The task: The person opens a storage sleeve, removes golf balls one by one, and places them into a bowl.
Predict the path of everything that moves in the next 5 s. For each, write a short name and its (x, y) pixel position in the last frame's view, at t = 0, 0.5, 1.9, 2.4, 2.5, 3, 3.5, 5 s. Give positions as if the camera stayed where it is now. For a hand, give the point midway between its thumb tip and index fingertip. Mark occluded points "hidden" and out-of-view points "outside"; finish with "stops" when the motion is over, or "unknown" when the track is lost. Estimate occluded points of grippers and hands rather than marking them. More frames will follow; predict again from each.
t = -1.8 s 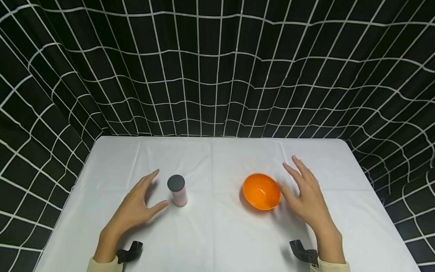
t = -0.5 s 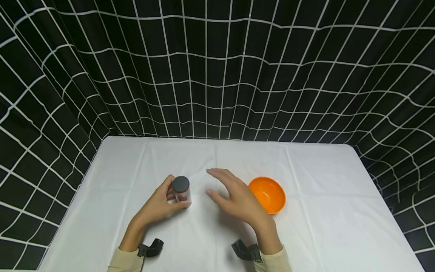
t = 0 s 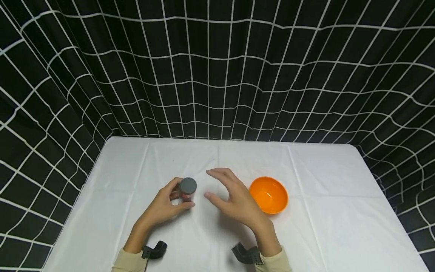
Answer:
clear plastic storage sleeve: (186, 193) (186, 196) (184, 193) (184, 194) (185, 195) (182, 195) (179, 192) (176, 190)
dark gray sleeve cap: (188, 185) (202, 192) (202, 191) (203, 193) (204, 194) (201, 197) (197, 191) (207, 200)
blue golf ball: (186, 197) (185, 197) (181, 193) (182, 194) (182, 195) (179, 195) (175, 192) (173, 190)
orange golf ball: hidden (177, 201) (170, 197) (171, 198) (172, 199) (168, 198) (165, 196) (162, 195)
left hand: (204, 190) (206, 193) (200, 187) (201, 190) (202, 191) (199, 191) (195, 187) (193, 185)
right hand: (216, 180) (211, 188) (210, 188) (210, 190) (211, 191) (209, 193) (207, 187) (214, 195)

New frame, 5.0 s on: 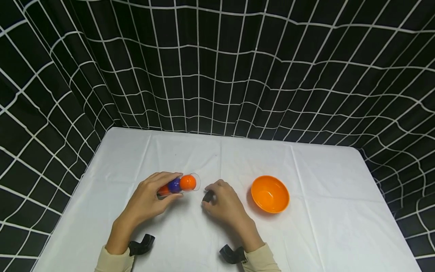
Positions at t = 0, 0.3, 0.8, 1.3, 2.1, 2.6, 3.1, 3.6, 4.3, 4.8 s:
orange golf ball: (188, 182) (189, 183) (188, 185) (189, 186) (190, 184) (190, 183) (193, 184) (196, 184) (210, 185) (225, 180)
blue golf ball: (175, 185) (175, 186) (174, 187) (175, 188) (175, 184) (176, 182) (178, 183) (180, 182) (192, 183) (188, 184)
orange golf ball: (164, 190) (164, 191) (163, 191) (163, 190) hidden hidden hidden (167, 179) (176, 181) hidden
right hand: (216, 192) (218, 193) (218, 192) (217, 182) (217, 180) (216, 180) (217, 179) (214, 182) (218, 181) (234, 177)

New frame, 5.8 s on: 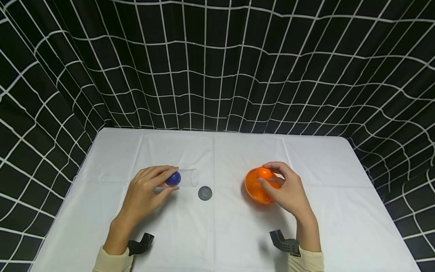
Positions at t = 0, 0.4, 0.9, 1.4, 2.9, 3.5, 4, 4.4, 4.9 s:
orange golf ball: (264, 174) (264, 176) (261, 181) (258, 185) hidden (253, 186) stops
blue golf ball: (173, 178) (173, 179) (173, 179) (173, 179) (175, 182) (177, 182) (183, 180) (193, 180) (201, 182)
orange golf ball: hidden hidden hidden hidden hidden (162, 178) (165, 178) (176, 180) (184, 181)
right hand: (267, 171) (267, 174) (265, 178) (265, 175) (231, 174) (219, 175) (215, 178) stops

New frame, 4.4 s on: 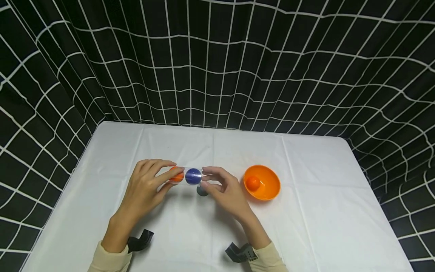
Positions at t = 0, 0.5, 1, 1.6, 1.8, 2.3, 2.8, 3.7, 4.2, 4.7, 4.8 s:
blue golf ball: (193, 176) (200, 178) (207, 176) (239, 167) (252, 166) (265, 170) (270, 176) (267, 185) (265, 187) (266, 184) (266, 184)
orange golf ball: (176, 175) (184, 176) (185, 175) (164, 177) (164, 178) (164, 178) (163, 177) (163, 177) (164, 177) (164, 173) (164, 173)
right hand: (213, 175) (213, 174) (219, 171) (248, 163) (259, 163) (270, 167) (273, 172) (272, 176) (270, 172) (246, 170) (238, 171)

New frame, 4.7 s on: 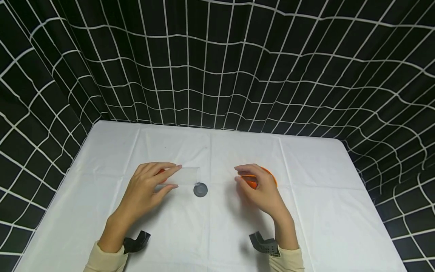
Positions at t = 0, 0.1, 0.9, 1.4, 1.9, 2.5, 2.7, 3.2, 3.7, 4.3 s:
orange golf ball: (160, 174) (161, 173) (159, 174) (162, 174) (180, 176) (197, 180) (200, 180) (219, 174) (255, 168) (258, 171)
right hand: (243, 171) (236, 172) (211, 176) (211, 175) (210, 175) (210, 175) (212, 175) (228, 170) (259, 163) (262, 167)

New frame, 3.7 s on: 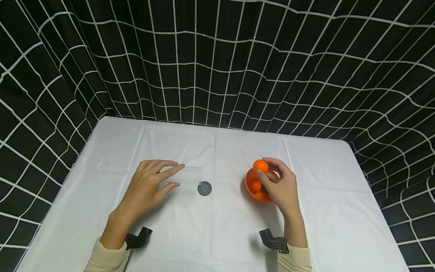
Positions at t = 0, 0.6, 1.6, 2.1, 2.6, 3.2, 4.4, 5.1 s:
clear plastic storage sleeve: (179, 175) (180, 175) (180, 175) (179, 174) (178, 171) (175, 170) stops
orange golf ball: (260, 168) (264, 171) (262, 176) stops
right hand: (265, 163) (267, 168) (263, 167) (256, 167) (257, 165) (262, 164) stops

